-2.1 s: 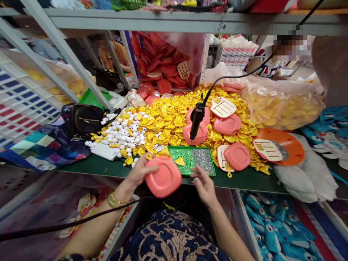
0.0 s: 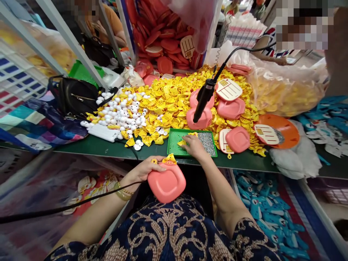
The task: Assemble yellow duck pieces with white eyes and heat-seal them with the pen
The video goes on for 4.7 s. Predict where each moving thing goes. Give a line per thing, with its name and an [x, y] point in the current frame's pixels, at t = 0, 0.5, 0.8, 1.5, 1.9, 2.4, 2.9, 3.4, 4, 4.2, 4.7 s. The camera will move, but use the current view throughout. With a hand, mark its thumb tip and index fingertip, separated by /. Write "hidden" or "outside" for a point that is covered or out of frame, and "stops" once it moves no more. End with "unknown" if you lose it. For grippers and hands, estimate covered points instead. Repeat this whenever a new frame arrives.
pink and cream toy case: [166, 182] [173, 176] [175, 178] [175, 184] [172, 185] [170, 187] [168, 178] [158, 177] [145, 175] [148, 170] [186, 180]
yellow duck head outer shell: [182, 143] [178, 151] [179, 155] [178, 159] [179, 161] [179, 165] [172, 155] [151, 152] [138, 150] [147, 148] [198, 164]
white duck eyes piece: hidden hidden hidden hidden hidden hidden hidden hidden hidden [138, 112] [204, 161]
left hand: [166, 172]/[172, 164] [175, 163]/[179, 156] [179, 166]/[183, 157] [180, 172]/[183, 165] [181, 169]/[185, 168] [178, 169]/[181, 171] [172, 160]/[173, 162] [155, 158]/[157, 158] [141, 156]/[143, 158] [150, 155]/[149, 157] [191, 170]/[194, 170]
right hand: [183, 144]/[182, 138] [181, 159]/[179, 147] [181, 163]/[178, 151] [183, 169]/[180, 155] [182, 169]/[184, 154] [176, 171]/[177, 167] [192, 136]/[195, 134] [216, 125]/[224, 120] [141, 122]/[141, 121] [144, 118]/[144, 117] [205, 163]/[197, 156]

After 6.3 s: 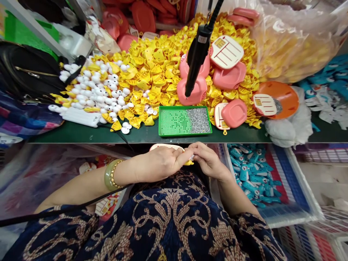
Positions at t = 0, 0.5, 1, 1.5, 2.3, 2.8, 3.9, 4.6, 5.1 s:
pink and cream toy case: hidden [165, 148] hidden hidden [171, 157] [166, 156] [167, 155] [168, 159] [169, 159]
black electric pen tool: [197, 58] [197, 58] [197, 58] [197, 58] [190, 62] [212, 91] [195, 98] [202, 106] [207, 119]
yellow duck head outer shell: [189, 162] [189, 162] [189, 162] [181, 148] [174, 133] [170, 137] [171, 137] [173, 140] [174, 140]
white duck eyes piece: [192, 157] [191, 157] [189, 151] [186, 145] [170, 130] [168, 133] [168, 134] [170, 136] [171, 137]
right hand: [193, 157]/[186, 156] [194, 155]/[186, 154] [192, 157]/[184, 155] [183, 151]/[183, 140] [178, 66]/[190, 59] [197, 106]/[200, 98] [184, 111]/[186, 102] [190, 137]/[189, 113] [183, 140]/[178, 123]

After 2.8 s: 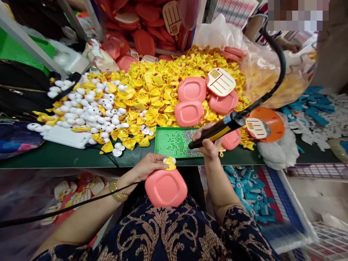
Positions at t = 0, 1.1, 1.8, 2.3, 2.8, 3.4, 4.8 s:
black electric pen tool: [217, 130] [197, 131] [205, 158] [210, 161] [234, 158] [200, 139] [210, 165]
left hand: [169, 167]/[172, 164] [172, 167]/[175, 163] [175, 171]/[175, 170] [177, 173]/[176, 173] [177, 171]/[177, 170] [173, 166]/[175, 162] [174, 169]/[174, 169]
right hand: [201, 140]/[203, 129] [186, 140]/[188, 130] [198, 180]/[194, 150] [188, 177]/[180, 154] [222, 167]/[209, 146] [190, 151]/[188, 137] [204, 182]/[189, 153]

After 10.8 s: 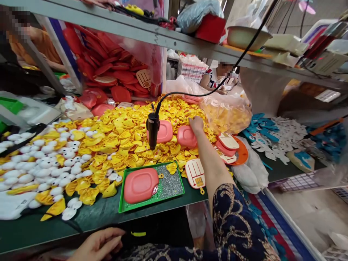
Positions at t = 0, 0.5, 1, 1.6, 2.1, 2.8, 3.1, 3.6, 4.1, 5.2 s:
pink and cream toy case: [196, 173] [196, 173] [196, 173] [179, 219] outside outside outside outside outside outside
yellow duck head inner shell: hidden [233, 166] [208, 177] [207, 213] [197, 192] [176, 224] [178, 231] [179, 239] [181, 239] [172, 233]
left hand: [122, 234]/[128, 238] [149, 241]/[152, 242] [198, 210]/[194, 197] [188, 236]/[195, 224] [162, 251]/[160, 233] [164, 260]/[162, 244] [163, 260]/[160, 247] outside/[159, 255] outside/[164, 248] [160, 256]/[159, 241]
right hand: [190, 117]/[191, 119] [233, 162]/[229, 164] [204, 176]/[205, 174] [210, 211]/[205, 207] [199, 191]/[201, 189] [180, 225]/[175, 221] [184, 238]/[178, 233] [185, 245]/[178, 241] [187, 248]/[179, 242] [174, 258]/[171, 230]

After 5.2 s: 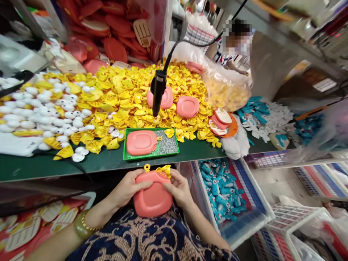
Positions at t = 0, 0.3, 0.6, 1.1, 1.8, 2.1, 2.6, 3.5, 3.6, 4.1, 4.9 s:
pink and cream toy case: [153, 195] [148, 194] [150, 191] [149, 191] [149, 192] [148, 195] [146, 197] [139, 205] [137, 206] [112, 206] [103, 205]
yellow duck head inner shell: [164, 171] [160, 169] [159, 166] [157, 167] [157, 166] hidden hidden hidden hidden hidden hidden
yellow duck head outer shell: hidden hidden [181, 137] [187, 149] [169, 165] [158, 170] [156, 173] [149, 179] [145, 178] [114, 181] [102, 186]
left hand: [155, 182]/[154, 177] [153, 183]/[161, 171] [154, 179]/[159, 173] [154, 178]/[160, 170] [156, 180]/[161, 170] [156, 182]/[161, 174] [155, 183]/[161, 176] [147, 185]/[150, 188] [145, 187]/[148, 187] [115, 187]/[122, 187] [101, 189]/[111, 183]
right hand: [165, 184]/[164, 171] [159, 184]/[156, 172] [182, 139]/[181, 138] [186, 149]/[185, 145] [167, 172]/[170, 155] [157, 179]/[159, 161] [160, 177]/[156, 167] [150, 184]/[153, 179] [146, 184]/[150, 181] [117, 160]/[118, 160] [77, 128]/[75, 125]

